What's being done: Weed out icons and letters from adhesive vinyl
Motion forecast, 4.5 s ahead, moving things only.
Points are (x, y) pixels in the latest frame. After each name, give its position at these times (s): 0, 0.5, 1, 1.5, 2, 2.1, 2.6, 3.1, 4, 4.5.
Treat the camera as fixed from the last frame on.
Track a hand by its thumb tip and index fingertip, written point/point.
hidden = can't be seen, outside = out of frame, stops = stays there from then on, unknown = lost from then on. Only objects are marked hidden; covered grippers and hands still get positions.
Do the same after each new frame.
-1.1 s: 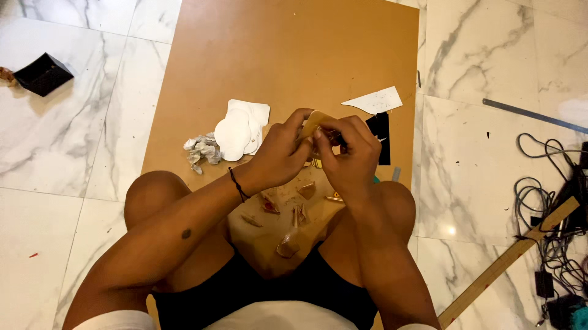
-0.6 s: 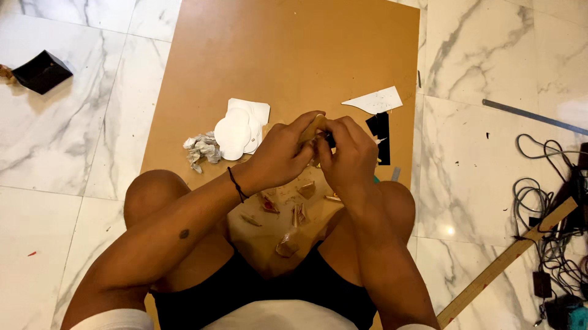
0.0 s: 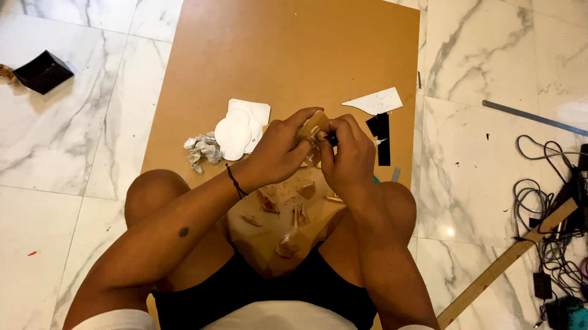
small tan sign with bell icon and lettering: (313, 133) (316, 136) (313, 136) (314, 138) (314, 137) (316, 137) (316, 137) (316, 136) (310, 116) (303, 108)
black craft knife: (332, 138) (336, 138) (340, 137) (341, 139) (345, 144) (349, 144) (335, 142) (335, 142) (345, 145) (336, 154)
left hand: (304, 140)/(322, 114) (299, 136)/(319, 111) (302, 137)/(321, 113) (303, 136)/(322, 113) (304, 134)/(323, 110) (303, 138)/(322, 114) (308, 145)/(326, 118) (307, 141)/(324, 115) (292, 128)/(303, 92) (282, 119)/(291, 82)
right hand: (324, 132)/(326, 134) (340, 129)/(332, 112) (327, 124)/(329, 122) (326, 125)/(327, 125) (324, 126)/(327, 124) (323, 128)/(332, 120) (322, 129)/(322, 130) (324, 133)/(323, 136) (333, 136)/(324, 135) (321, 151)/(311, 145)

